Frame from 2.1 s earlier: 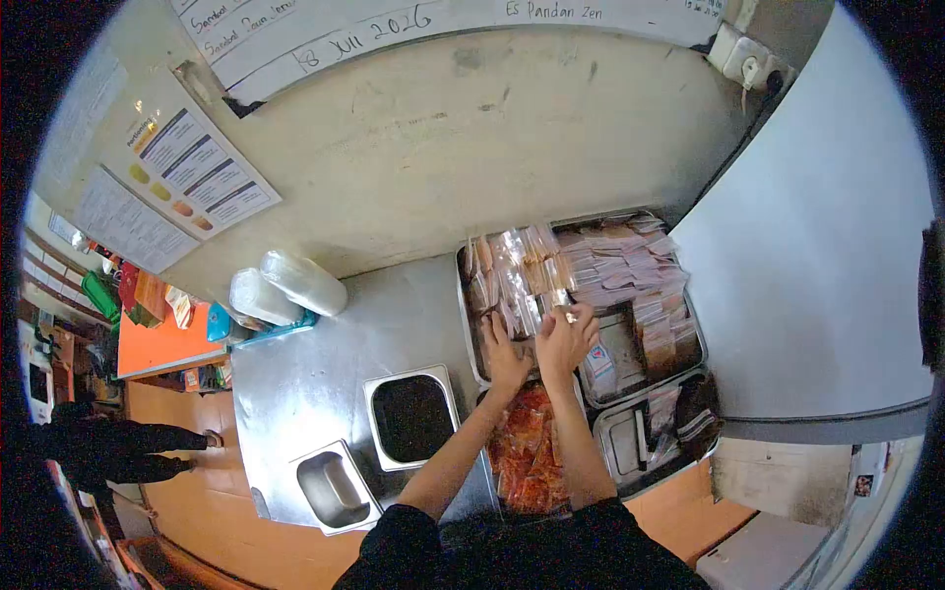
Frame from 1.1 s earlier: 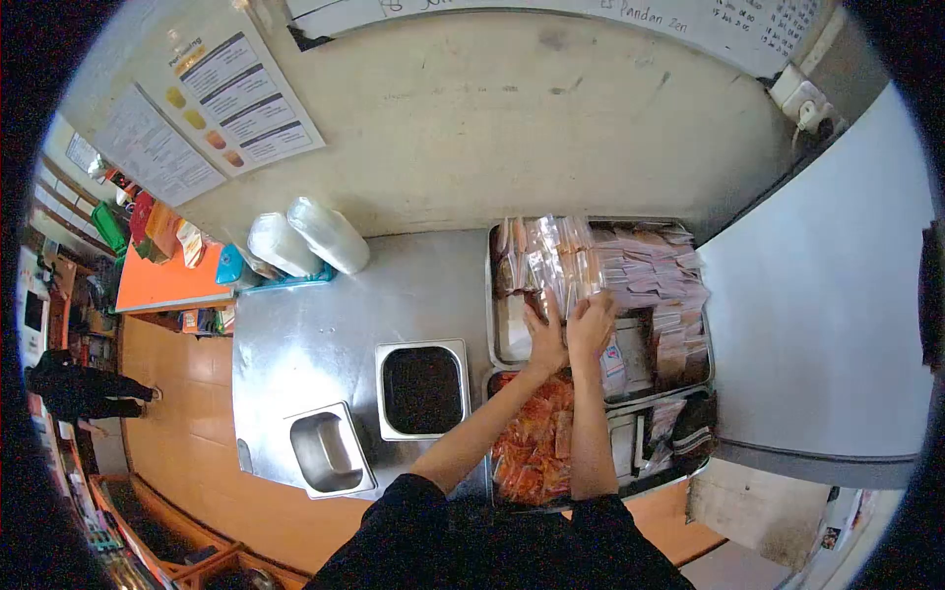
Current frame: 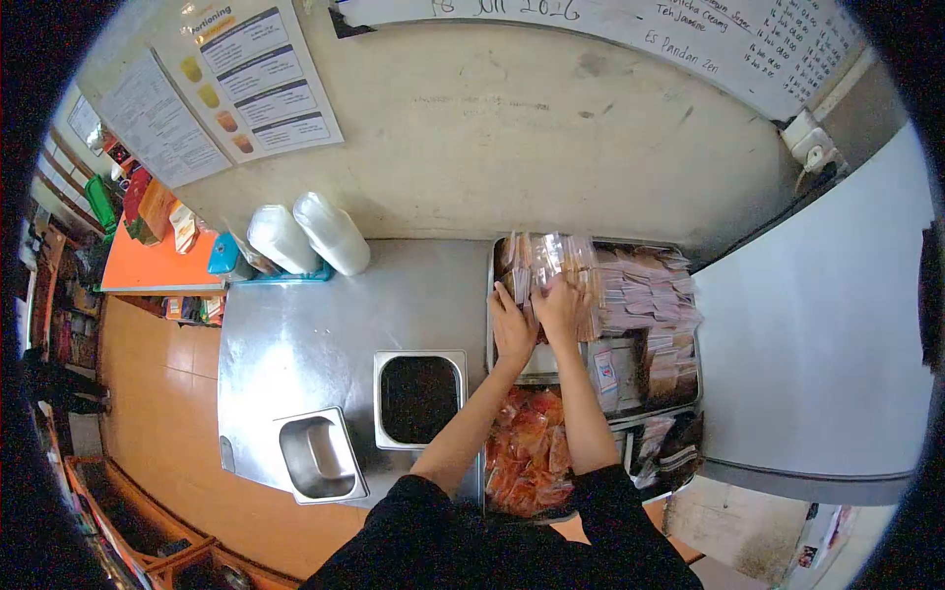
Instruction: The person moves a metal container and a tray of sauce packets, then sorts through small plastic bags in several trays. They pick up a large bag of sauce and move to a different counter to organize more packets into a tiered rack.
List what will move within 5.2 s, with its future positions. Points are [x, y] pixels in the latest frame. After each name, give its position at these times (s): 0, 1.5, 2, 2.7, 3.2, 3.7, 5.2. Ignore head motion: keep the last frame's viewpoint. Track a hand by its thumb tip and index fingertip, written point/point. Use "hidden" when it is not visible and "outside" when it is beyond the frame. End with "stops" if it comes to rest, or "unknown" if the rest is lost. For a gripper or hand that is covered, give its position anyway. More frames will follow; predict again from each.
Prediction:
left hand: [525, 306]/[497, 282] [501, 293]/[510, 280] [497, 289]/[513, 280] [550, 320]/[533, 296] [530, 320]/[505, 305] [515, 304]/[502, 278] [510, 332]/[492, 311]
right hand: [540, 286]/[553, 282] [542, 321]/[545, 315] [547, 318]/[550, 318] [523, 275]/[531, 267] [514, 277]/[524, 264] [556, 297]/[556, 294] [517, 280]/[524, 273]

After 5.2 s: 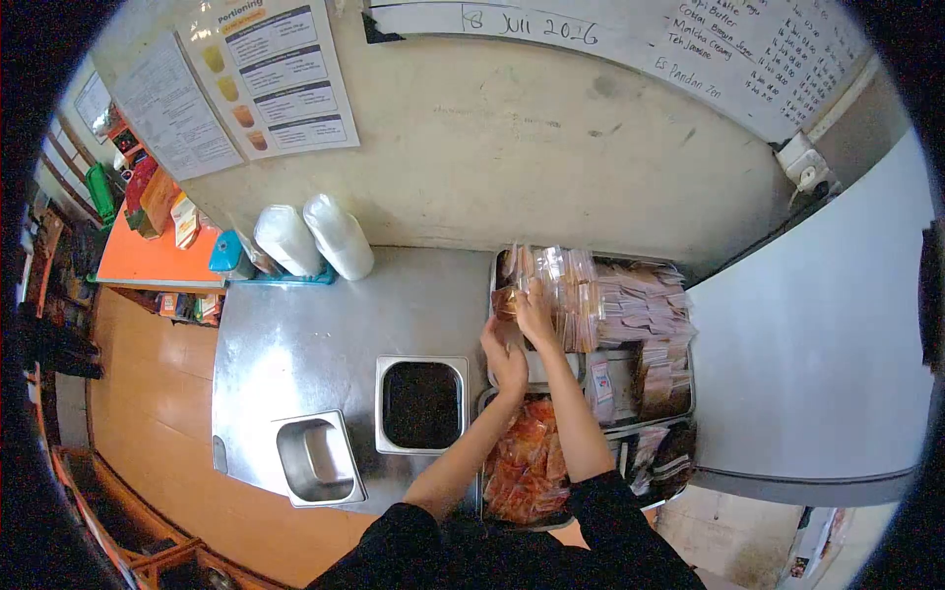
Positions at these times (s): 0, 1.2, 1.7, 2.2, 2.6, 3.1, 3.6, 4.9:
small clear zip bag: hidden hidden hidden [611, 407] [637, 403] [661, 418] [648, 443] [661, 457]
left hand: [511, 341]/[494, 320] [533, 326]/[520, 298] [547, 370]/[538, 342] [606, 426]/[605, 408] [622, 415]/[620, 414] [641, 429]/[647, 429] [608, 449]/[604, 447] [658, 451]/[659, 432]
right hand: [518, 290]/[526, 284] [529, 297]/[532, 293] [600, 393]/[620, 392] [625, 391]/[631, 390] [652, 388]/[654, 387] [678, 404]/[677, 399] [676, 443]/[673, 443] [656, 491]/[660, 475]

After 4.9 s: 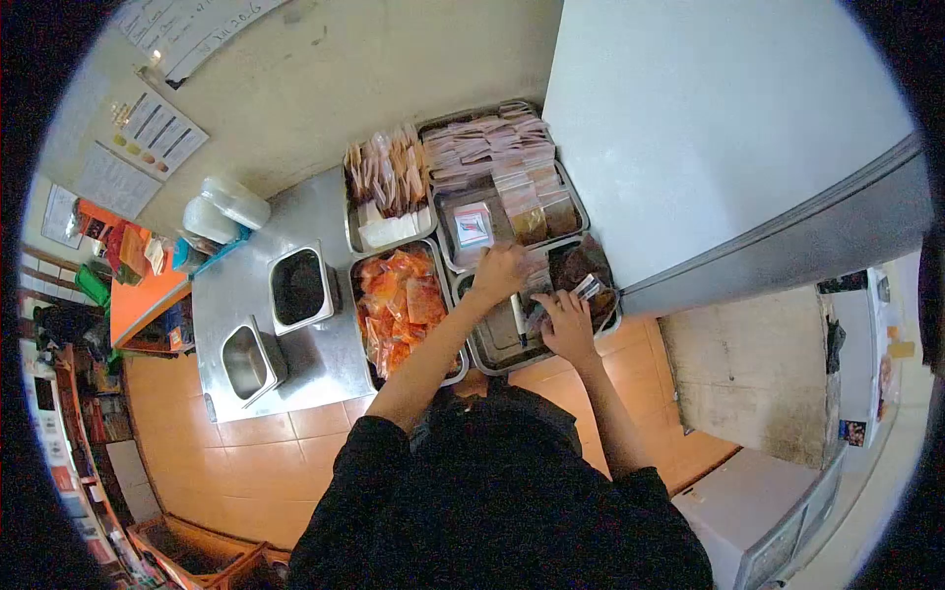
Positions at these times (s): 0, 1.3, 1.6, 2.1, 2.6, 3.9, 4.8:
steel container of dark sauce: [301, 288] [301, 288] [300, 279] [282, 225] [274, 200] stops
empty square steel container: [248, 361] [248, 361] [248, 361] [248, 361] [248, 361] [231, 378] [416, 402]
tray of orange sauce packets: [405, 313] [405, 313] [405, 313] [406, 317] [400, 318] [310, 317] [310, 317]
left hand: [528, 270]/[520, 247] [319, 341]/[313, 345] [311, 300]/[297, 302] [287, 242]/[281, 245] [276, 214]/[271, 224] [231, 421]/[226, 404] [409, 439]/[386, 412]
right hand: [551, 321]/[542, 298] [453, 323]/[474, 328] [457, 368]/[482, 374] [453, 379]/[457, 377] [452, 382]/[455, 384] [360, 350]/[368, 342] [556, 504]/[561, 497]

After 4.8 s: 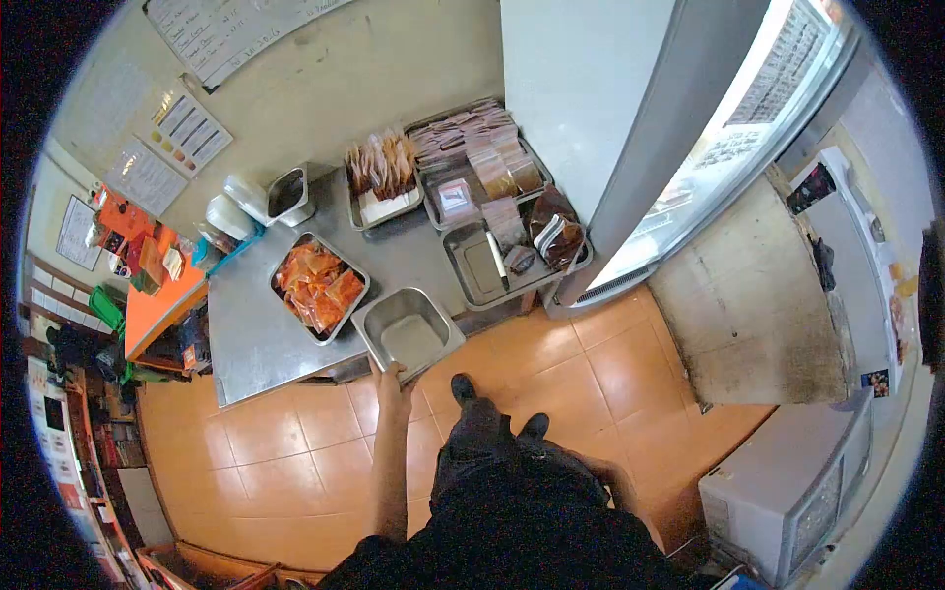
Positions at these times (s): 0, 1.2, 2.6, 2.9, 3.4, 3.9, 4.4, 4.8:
empty square steel container: [408, 333] [385, 281] stops
bunch of small dark-filled bags: [508, 233] [508, 233] [506, 232] [503, 233] [505, 245] [505, 248] [507, 209] [483, 166]
left hand: [400, 367]/[380, 346] [461, 322]/[464, 325] [496, 249]/[489, 242] [495, 245]/[492, 240] [504, 254]/[490, 246] [500, 249]/[492, 242] [453, 213]/[452, 205] [455, 211]/[450, 202]
right hand: [561, 455]/[569, 456] [546, 283]/[548, 271] [519, 234]/[518, 224] [508, 234]/[494, 209] [520, 247]/[503, 228] [517, 252]/[510, 239] [510, 204]/[511, 196] [486, 161]/[486, 153]

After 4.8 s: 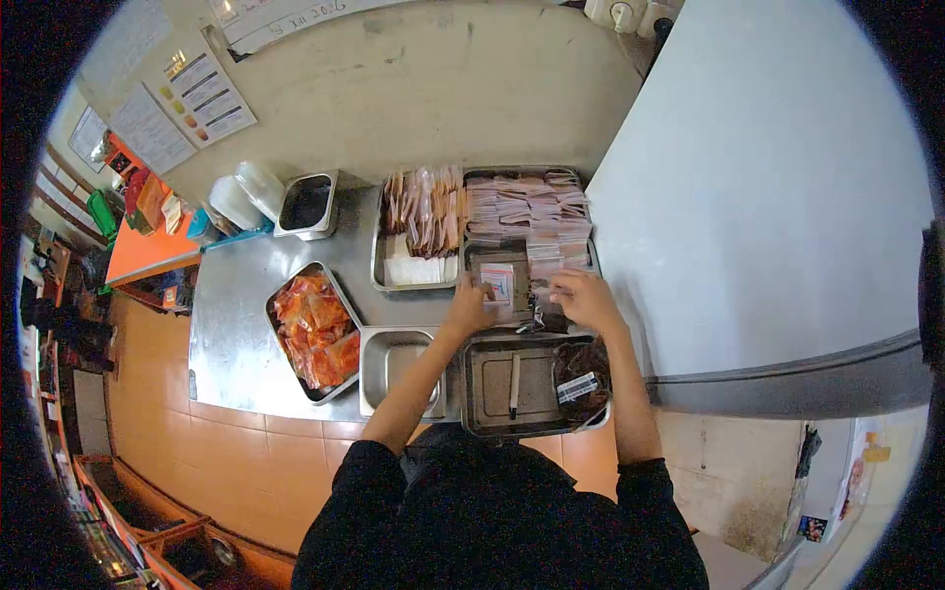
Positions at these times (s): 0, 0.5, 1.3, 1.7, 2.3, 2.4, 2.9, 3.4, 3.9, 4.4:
labeled pack of zip bags: [498, 288] [489, 292] [393, 320] [417, 333] [413, 370] [416, 372] [402, 386] [379, 384] [244, 366] [255, 378]
bunch of small dark-filled bags: [548, 299] [537, 281] [491, 283] stops
left hand: [494, 314]/[492, 299] [502, 307]/[499, 286] [412, 336]/[410, 327] [426, 361]/[422, 343] [405, 373]/[392, 353] [406, 377]/[394, 356] [399, 394]/[381, 376] [377, 385]/[365, 371] [249, 370]/[242, 358] [375, 357]/[373, 349]
right hand: [554, 298]/[558, 287] [540, 270]/[543, 258] [456, 331]/[466, 303] [458, 354]/[453, 342] [445, 382]/[450, 368] [448, 387]/[451, 374] [431, 383]/[433, 367] [400, 372]/[402, 365] [543, 354]/[547, 338] [563, 365]/[606, 359]

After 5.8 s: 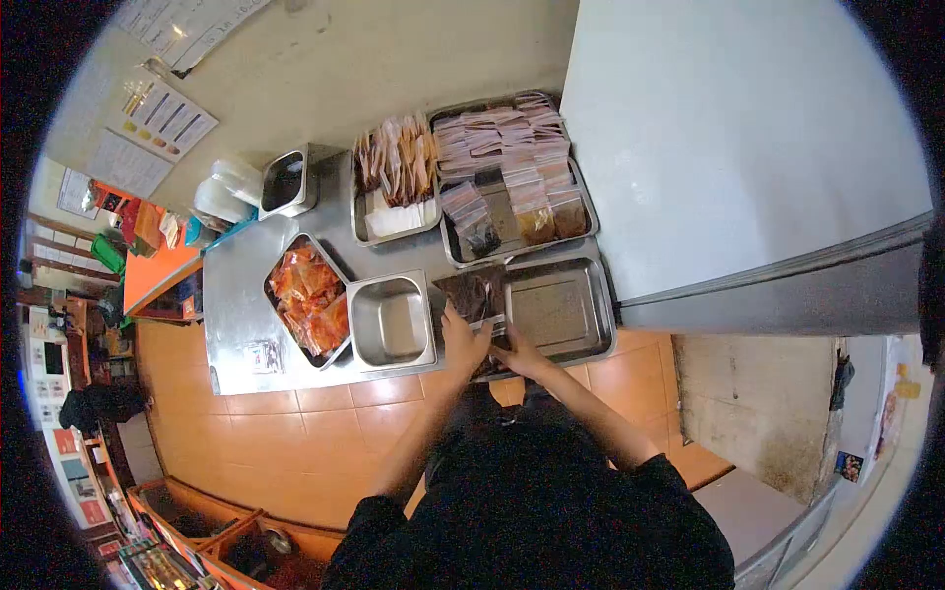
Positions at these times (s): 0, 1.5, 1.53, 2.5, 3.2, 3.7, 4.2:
empty square steel container: [391, 322] [391, 322] [391, 322] [487, 340] [842, 462] hidden hidden
shallow steel tray: [540, 314] [518, 328] [517, 327] [576, 328] [476, 336] [476, 338] [430, 364]
large bag of dark sauce: [475, 310] [481, 332] [482, 332] hidden [434, 346] [427, 351] [367, 389]
left hand: [488, 322]/[452, 296] [467, 373]/[475, 370] [466, 373]/[474, 370] [491, 383]/[497, 379] [443, 381]/[450, 375] [460, 386]/[461, 382] [413, 423]/[413, 416]
right hand: [485, 349]/[493, 324] [550, 245]/[549, 250] [552, 247]/[552, 252] [536, 367]/[531, 348] [828, 472]/[824, 466] [851, 474]/[840, 462] [661, 393]/[656, 394]

